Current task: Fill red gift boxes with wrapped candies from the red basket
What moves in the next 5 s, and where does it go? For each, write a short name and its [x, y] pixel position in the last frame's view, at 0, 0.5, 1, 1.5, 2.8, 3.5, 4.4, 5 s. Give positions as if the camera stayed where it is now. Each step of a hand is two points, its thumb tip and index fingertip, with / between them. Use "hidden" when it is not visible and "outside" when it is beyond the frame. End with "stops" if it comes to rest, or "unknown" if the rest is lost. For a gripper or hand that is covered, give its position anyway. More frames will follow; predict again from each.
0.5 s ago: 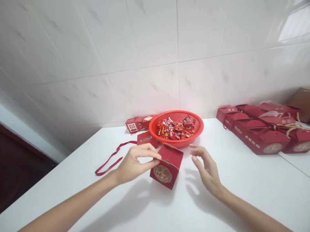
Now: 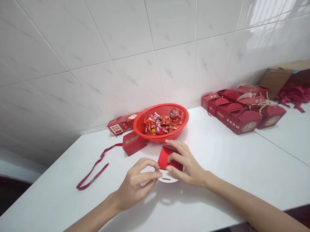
red gift box with round gold emblem: [170, 164] [175, 165] [179, 172] [172, 168] [172, 160] stops
left hand: [155, 174]/[166, 177] [161, 177]/[172, 178] [183, 158]/[182, 167] [166, 174]/[169, 152] [167, 117]/[165, 117] [169, 117]/[167, 117] [164, 123]/[171, 117] [166, 121]/[169, 117]
right hand: [167, 167]/[169, 165] [177, 158]/[183, 162] [181, 159]/[186, 160] [183, 155]/[181, 154] [184, 146]/[180, 147] [182, 149]/[178, 151] stops

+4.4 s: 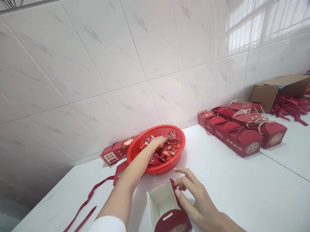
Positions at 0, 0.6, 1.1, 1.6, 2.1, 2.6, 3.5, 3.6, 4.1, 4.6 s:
red gift box with round gold emblem: [168, 208] [168, 206] [167, 209] [167, 209] [168, 215] stops
dark red wrapped candies: hidden hidden hidden hidden hidden [184, 147] [198, 161] stops
left hand: [161, 147]/[169, 140] [163, 145]/[166, 140] [162, 138]/[162, 137] [177, 142]/[175, 140] [170, 132]/[172, 132] [188, 144]/[185, 146] [170, 152]/[174, 150] [170, 158]/[174, 155] [160, 142]/[165, 139] [168, 145]/[165, 146]
right hand: [180, 190]/[175, 194] [181, 189]/[175, 192] [181, 187]/[176, 191] [181, 187]/[176, 192] [183, 181]/[179, 187] [191, 159]/[190, 149] [188, 160]/[200, 175] [188, 160]/[200, 175] [188, 160]/[206, 175] [188, 160]/[206, 177]

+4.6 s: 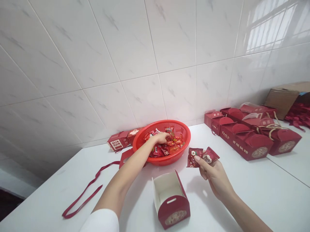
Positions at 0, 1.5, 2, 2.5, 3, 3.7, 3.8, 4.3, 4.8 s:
red gift box with round gold emblem: [171, 200] [171, 200] [166, 187] [171, 185] [171, 185] [170, 186] [172, 185] stops
dark red wrapped candies: [202, 157] [200, 161] [201, 160] [196, 153] [166, 148] hidden hidden hidden hidden
left hand: [172, 139]/[170, 140] [174, 178]/[172, 176] [162, 168]/[179, 164] [160, 179]/[168, 162] [157, 187]/[159, 156] [154, 187]/[161, 158] [155, 184]/[163, 159] [171, 179]/[170, 158] [166, 175]/[170, 169]
right hand: [194, 154]/[210, 172] [191, 160]/[206, 173] [192, 158]/[205, 178] [187, 152]/[199, 163] [156, 148]/[168, 160] [174, 181]/[172, 170] [176, 179]/[176, 169] [178, 185]/[177, 185] [181, 176]/[181, 175]

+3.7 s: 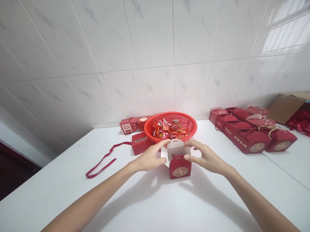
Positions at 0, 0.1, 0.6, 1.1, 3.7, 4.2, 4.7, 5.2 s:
red gift box with square label and red cord: [129, 126] [129, 126] [129, 126] [129, 126] [129, 126] [129, 126] [130, 129] [131, 136]
left hand: [165, 160]/[171, 140] [166, 158]/[173, 141] [179, 155]/[180, 140] [176, 152]/[178, 150] [127, 191]/[129, 196] [132, 143]/[135, 140] unknown
right hand: [183, 156]/[181, 149] [185, 155]/[184, 149] [186, 160]/[184, 161] [188, 155]/[187, 154] [187, 183]/[179, 171] unknown

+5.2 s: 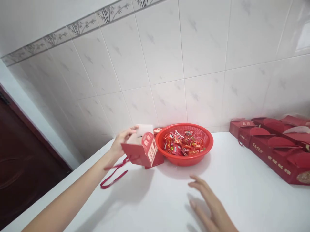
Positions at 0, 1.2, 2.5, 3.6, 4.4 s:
red gift box with square label and red cord: [141, 148] [189, 190] [195, 183] stops
red and white wrapped candy: hidden hidden [182, 123] [215, 161] [214, 167]
left hand: [137, 133]/[140, 131] [167, 174]/[174, 170] [184, 125]/[184, 123] [220, 157]/[217, 162] [177, 132]/[176, 131]
right hand: [195, 195]/[191, 180] [206, 181]/[203, 179] unknown

